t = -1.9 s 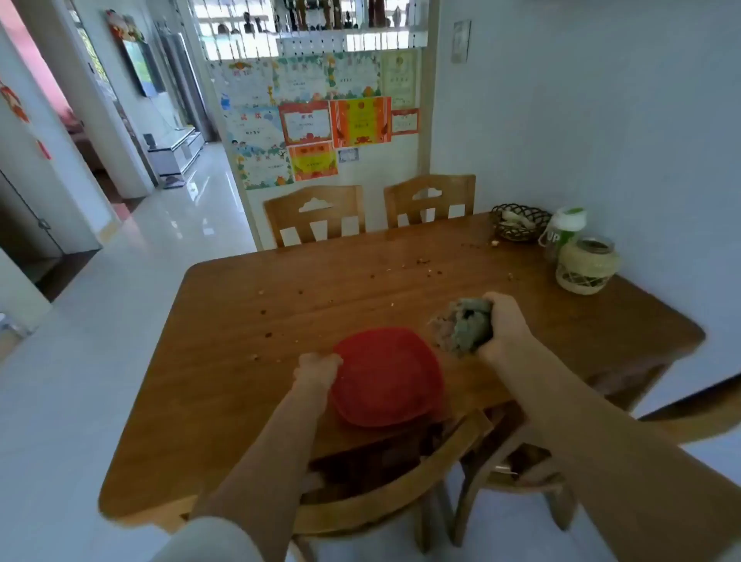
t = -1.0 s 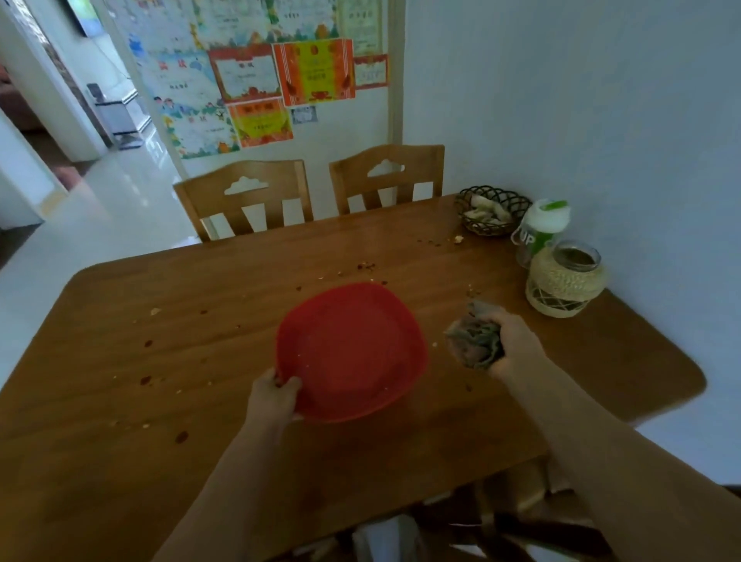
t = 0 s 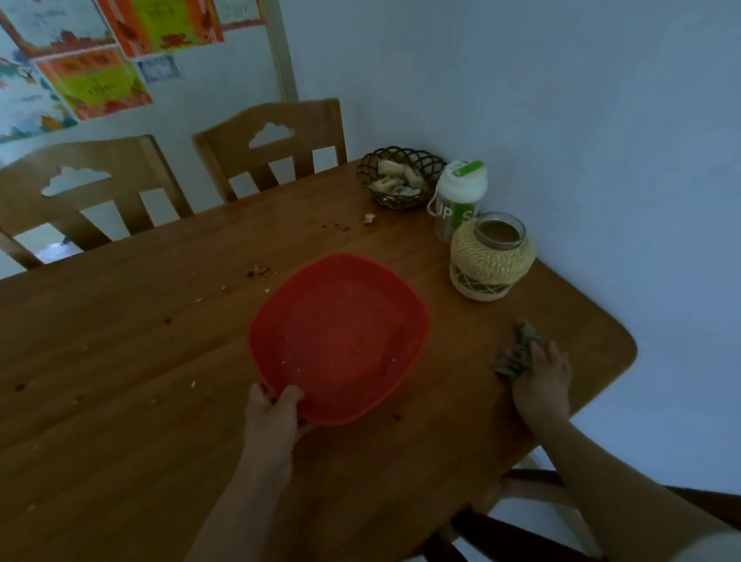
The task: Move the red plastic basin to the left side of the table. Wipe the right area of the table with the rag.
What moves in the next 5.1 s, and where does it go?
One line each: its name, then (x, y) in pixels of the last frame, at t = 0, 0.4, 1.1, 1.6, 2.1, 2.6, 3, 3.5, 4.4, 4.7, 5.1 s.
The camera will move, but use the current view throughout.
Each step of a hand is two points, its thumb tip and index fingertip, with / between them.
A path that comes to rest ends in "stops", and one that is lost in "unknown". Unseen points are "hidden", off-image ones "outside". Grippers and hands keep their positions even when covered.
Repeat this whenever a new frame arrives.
red plastic basin: (339, 338) (297, 333) (294, 329) (289, 337) (279, 323) (232, 326) (238, 291) (232, 251) (204, 247) (184, 247) (165, 239)
gray-green rag: (520, 353) (418, 345) (392, 352) (495, 343) (414, 286) (390, 280) (372, 276) (311, 276) (341, 216) (263, 253) (324, 228)
left hand: (296, 385)/(286, 371) (254, 381)/(242, 367) (254, 374)/(243, 359) (243, 375)/(236, 362) (238, 360)/(233, 349) (192, 367)/(185, 360) (213, 326)/(204, 323) (214, 282)/(208, 283) (188, 274)/(184, 276) (168, 275)/(164, 279) (151, 269)/(151, 273)
right hand: (527, 376)/(535, 347) (441, 342)/(431, 317) (398, 363)/(398, 331) (486, 353)/(511, 339) (410, 295)/(430, 273) (309, 287)/(291, 291) (382, 293)/(380, 273) (324, 274)/(311, 261) (350, 226)/(348, 207) (272, 252)/(253, 244) (332, 225)/(321, 206)

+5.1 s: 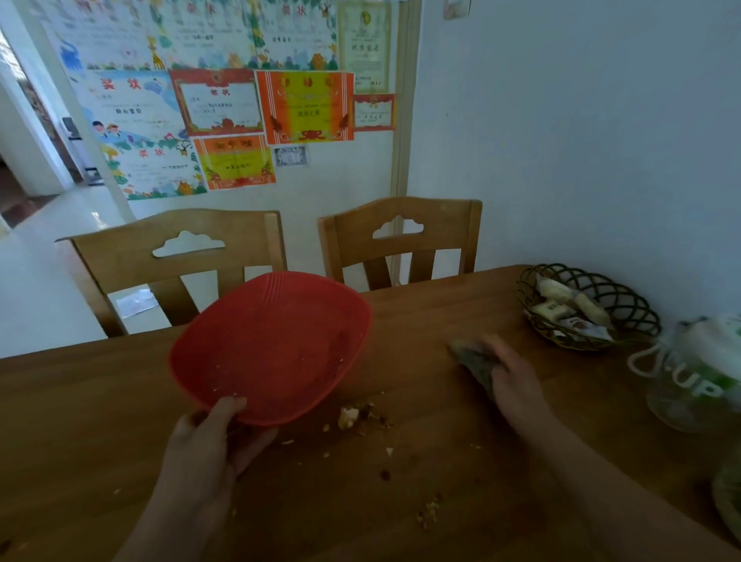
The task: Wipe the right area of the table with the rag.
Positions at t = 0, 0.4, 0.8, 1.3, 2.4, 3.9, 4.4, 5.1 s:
red plastic basin: (271, 348) (279, 354) (284, 332) (278, 357) (209, 435) (354, 433) (269, 475) (264, 528)
gray-green rag: (476, 365) (487, 363) (497, 361) (508, 359) outside (580, 432) outside outside
left hand: (244, 392)/(239, 391) (258, 393)/(260, 391) (265, 367)/(262, 366) (255, 398)/(244, 396) (173, 520)/(178, 509) (327, 497)/(314, 484) outside/(219, 536) outside

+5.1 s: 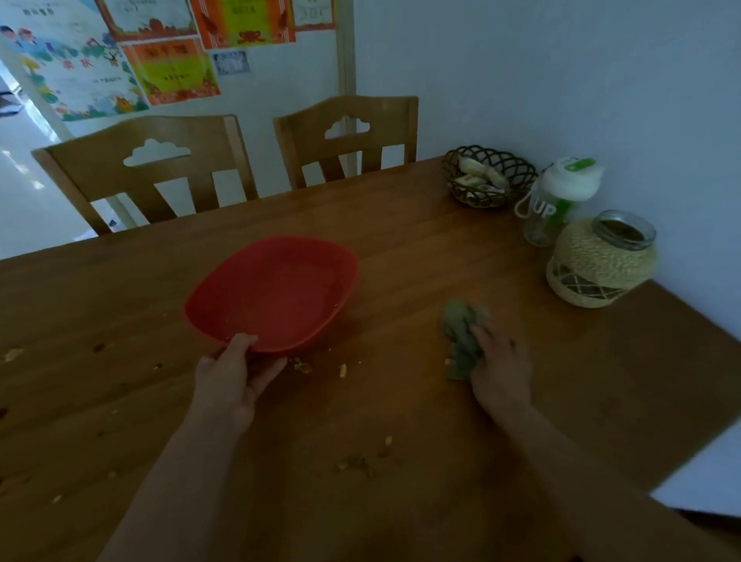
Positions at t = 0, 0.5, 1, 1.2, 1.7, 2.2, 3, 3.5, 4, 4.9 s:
red plastic basin: (273, 293) (248, 295) (263, 293) (281, 290) (317, 272) (333, 290) (193, 345) (153, 366) (72, 401) (126, 362)
gray-green rag: (462, 336) (345, 347) (467, 330) (426, 316) (400, 267) (544, 351) (321, 428) (398, 438) (202, 450) (401, 387)
left hand: (261, 335)/(257, 332) (229, 342)/(225, 343) (246, 340)/(240, 338) (264, 333)/(255, 332) (305, 305)/(290, 309) (316, 330)/(302, 328) (167, 406)/(168, 395) (120, 435)/(123, 421) (41, 471)/(48, 459) (104, 422)/(105, 414)
right hand: (484, 359)/(475, 325) (368, 333)/(352, 308) (486, 313)/(484, 290) (426, 324)/(432, 300) (400, 269)/(408, 248) (572, 377)/(554, 341) (332, 418)/(325, 418) (368, 474)/(403, 426) (187, 470)/(217, 419) (401, 405)/(424, 369)

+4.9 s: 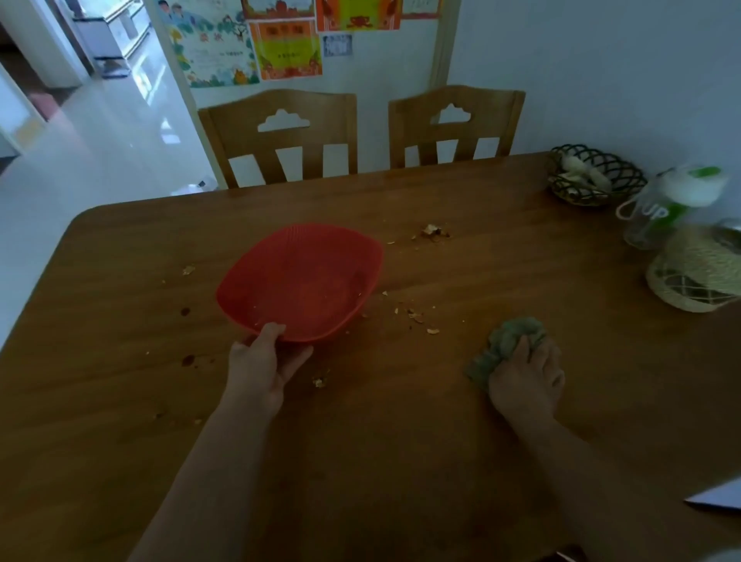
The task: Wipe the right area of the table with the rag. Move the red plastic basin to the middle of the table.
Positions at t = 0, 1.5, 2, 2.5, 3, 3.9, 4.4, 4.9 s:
red plastic basin: (300, 283) (272, 262) (326, 242) (325, 231) (300, 235) (288, 225) (276, 233) (258, 224)
gray-green rag: (506, 349) (415, 319) (493, 288) (471, 228) (384, 239) (407, 256) (437, 209) (339, 243)
left hand: (288, 324)/(277, 321) (264, 302)/(253, 304) (316, 275)/(304, 276) (313, 258)/(303, 261) (291, 263)/(281, 268) (278, 257)/(268, 262) (266, 260)/(258, 264) (249, 257)/(246, 262)
right hand: (507, 363)/(528, 337) (420, 324)/(419, 296) (497, 305)/(502, 276) (476, 240)/(474, 218) (398, 250)/(381, 230) (419, 266)/(410, 245) (438, 220)/(441, 203) (354, 236)/(331, 222)

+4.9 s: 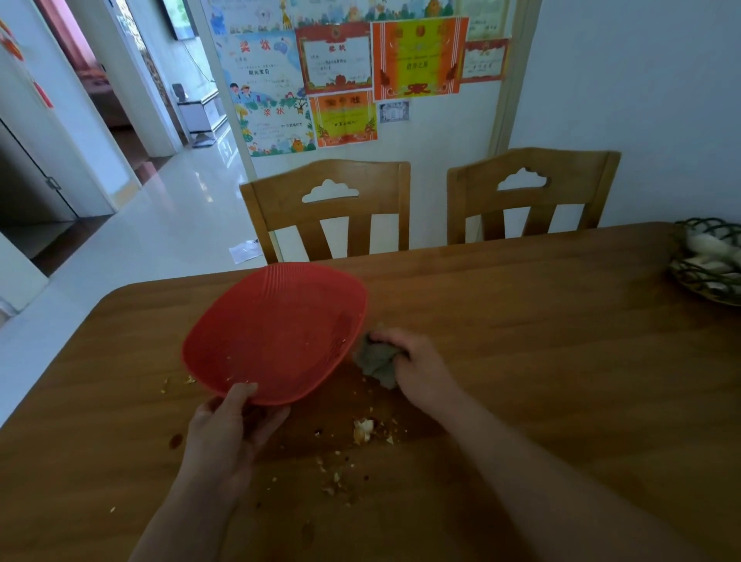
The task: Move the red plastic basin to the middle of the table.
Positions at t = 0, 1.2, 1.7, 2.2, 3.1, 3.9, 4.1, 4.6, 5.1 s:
red plastic basin: (276, 333) (424, 362) (422, 314) (435, 280) (421, 283) (428, 281) (427, 281) (478, 303) (517, 330)
gray-green rag: (377, 359) (595, 411) (664, 308) (498, 326) (527, 258) (499, 327) (552, 340) (580, 365) outside
left hand: (257, 380)/(256, 381) (399, 412)/(382, 401) (403, 349)/(392, 350) (426, 311)/(410, 312) (417, 309)/(408, 308) (413, 308)/(390, 312) (414, 311)/(391, 314) (469, 340)/(429, 330) (508, 375)/(472, 354)
right hand: (398, 351)/(369, 330) (572, 438)/(571, 396) (634, 312)/(634, 290) (487, 309)/(469, 293) (518, 262)/(503, 246) (486, 325)/(464, 317) (563, 360)/(536, 338) (569, 382)/(549, 351) (735, 437)/(717, 398)

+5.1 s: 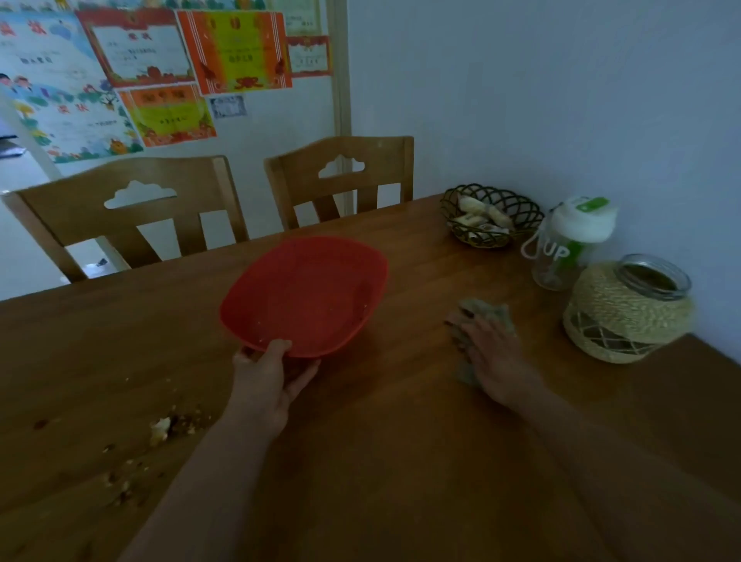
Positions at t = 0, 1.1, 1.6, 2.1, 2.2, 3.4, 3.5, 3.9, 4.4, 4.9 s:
red plastic basin: (304, 297) (318, 290) (290, 354) (309, 410) (341, 427) (549, 440) (548, 441) (516, 473) (286, 529) outside
gray-green rag: (482, 331) (405, 315) (560, 401) outside outside (738, 420) outside (716, 499) outside outside
left hand: (295, 338)/(273, 328) (309, 328)/(283, 327) (277, 412)/(247, 395) (291, 498)/(251, 464) (323, 515)/(281, 478) (549, 508)/(476, 467) (547, 511)/(472, 468) (509, 559)/(432, 504) outside outside
right hand: (473, 343)/(465, 318) (394, 340)/(385, 318) (550, 422)/(542, 387) outside/(369, 552) outside (698, 437)/(699, 401) (696, 434)/(707, 405) (653, 515)/(673, 469) outside/(440, 555) outside

